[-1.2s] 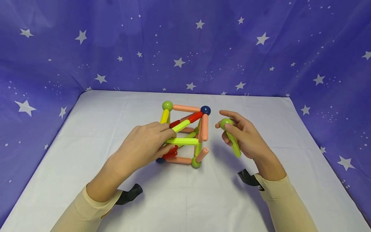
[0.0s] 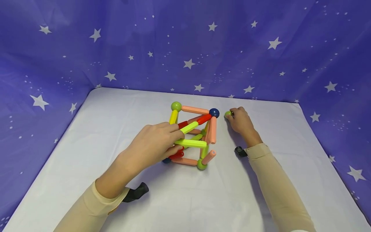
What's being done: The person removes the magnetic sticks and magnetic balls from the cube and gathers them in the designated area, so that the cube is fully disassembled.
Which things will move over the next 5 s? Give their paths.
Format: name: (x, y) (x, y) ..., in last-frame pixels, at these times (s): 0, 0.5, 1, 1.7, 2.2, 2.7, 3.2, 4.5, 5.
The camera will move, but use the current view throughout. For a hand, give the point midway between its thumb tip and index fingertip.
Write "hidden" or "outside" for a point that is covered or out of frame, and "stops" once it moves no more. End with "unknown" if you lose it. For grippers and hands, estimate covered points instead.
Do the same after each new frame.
long lime green stick: (191, 143) (191, 143) (191, 143) (191, 143) (191, 143) (188, 147) (189, 159) (234, 131) (232, 131)
right hand: (229, 112) (234, 113) (231, 126) (231, 125) (224, 128) (191, 151) (193, 162) (236, 133) (238, 127)

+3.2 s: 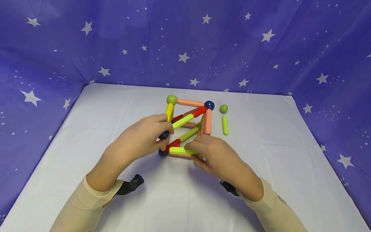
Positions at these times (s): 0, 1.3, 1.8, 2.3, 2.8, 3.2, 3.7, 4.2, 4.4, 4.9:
long lime green stick: (185, 151) (229, 124) stops
long pink stick: (209, 122) (209, 122) (209, 122) (209, 122) (212, 116) (221, 120) (235, 122) (232, 124) stops
right hand: (189, 155) (232, 126) (233, 120) (213, 109) (210, 115) (220, 119) (236, 119) (234, 117) (232, 117) (207, 151)

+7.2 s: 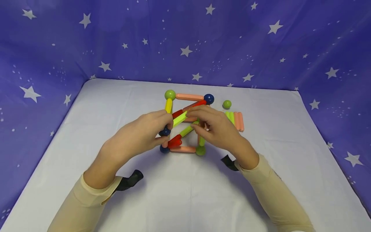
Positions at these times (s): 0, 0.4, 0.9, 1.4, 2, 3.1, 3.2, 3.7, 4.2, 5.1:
long lime green stick: (180, 119) (176, 123) (185, 131) (241, 114) (246, 122) stops
short red stick: (199, 104) (199, 104) (199, 104) (199, 104) (199, 104) (200, 110) (198, 112) (222, 115) (233, 140) (225, 142)
short red stick: (175, 144) (175, 144) (175, 144) (175, 144) (175, 144) (175, 144) (175, 144) (175, 144) (175, 144) (172, 151)
right hand: (189, 121) (173, 125) (182, 132) (239, 108) (247, 117) (199, 107) (197, 112) (224, 117) (235, 144) (172, 154)

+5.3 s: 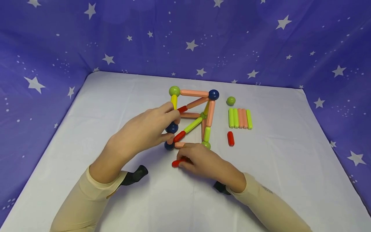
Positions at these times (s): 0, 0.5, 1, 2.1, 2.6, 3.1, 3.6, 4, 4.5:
short red stick: (178, 163) (230, 135) (238, 140) hidden hidden (236, 139) stops
long pink stick: (210, 113) (210, 113) (210, 113) (210, 114) (215, 116) (242, 115) (257, 120) (253, 118) (256, 119)
short lime green stick: (207, 134) (207, 134) (207, 134) (207, 134) (207, 134) (207, 134) (207, 134) (207, 134) (215, 136)
right hand: (178, 163) (231, 138) (241, 139) (211, 108) (214, 113) (242, 108) (258, 114) (254, 112) (212, 139)

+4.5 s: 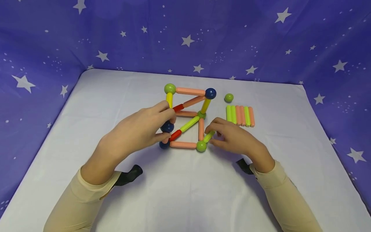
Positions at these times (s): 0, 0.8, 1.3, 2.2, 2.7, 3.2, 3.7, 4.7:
short lime green stick: (209, 137) (245, 128) (240, 138) stops
dark blue magnetic ball: (167, 127) (167, 127) (167, 127) (167, 127) (166, 126) (168, 130) (166, 131) (180, 115)
left hand: (170, 132) (169, 132) (169, 132) (166, 131) (166, 130) (168, 134) (164, 131) (163, 144)
right hand: (208, 138) (246, 129) (242, 139) (180, 131) (163, 129) (167, 129) (166, 130) (183, 111)

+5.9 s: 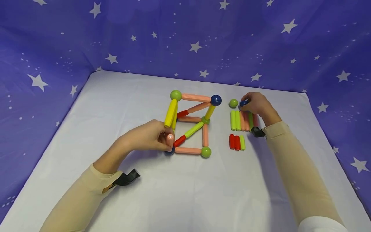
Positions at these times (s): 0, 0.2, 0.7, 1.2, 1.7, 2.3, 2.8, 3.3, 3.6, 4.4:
dark blue magnetic ball: (216, 101) (216, 101) (216, 101) (216, 100) (216, 100) (218, 99) (222, 96) (239, 95) (255, 101) (252, 104)
right hand: (241, 104) (240, 104) (235, 94) (208, 99) (207, 99) (209, 99) (214, 96) (236, 93) (251, 99) (251, 103)

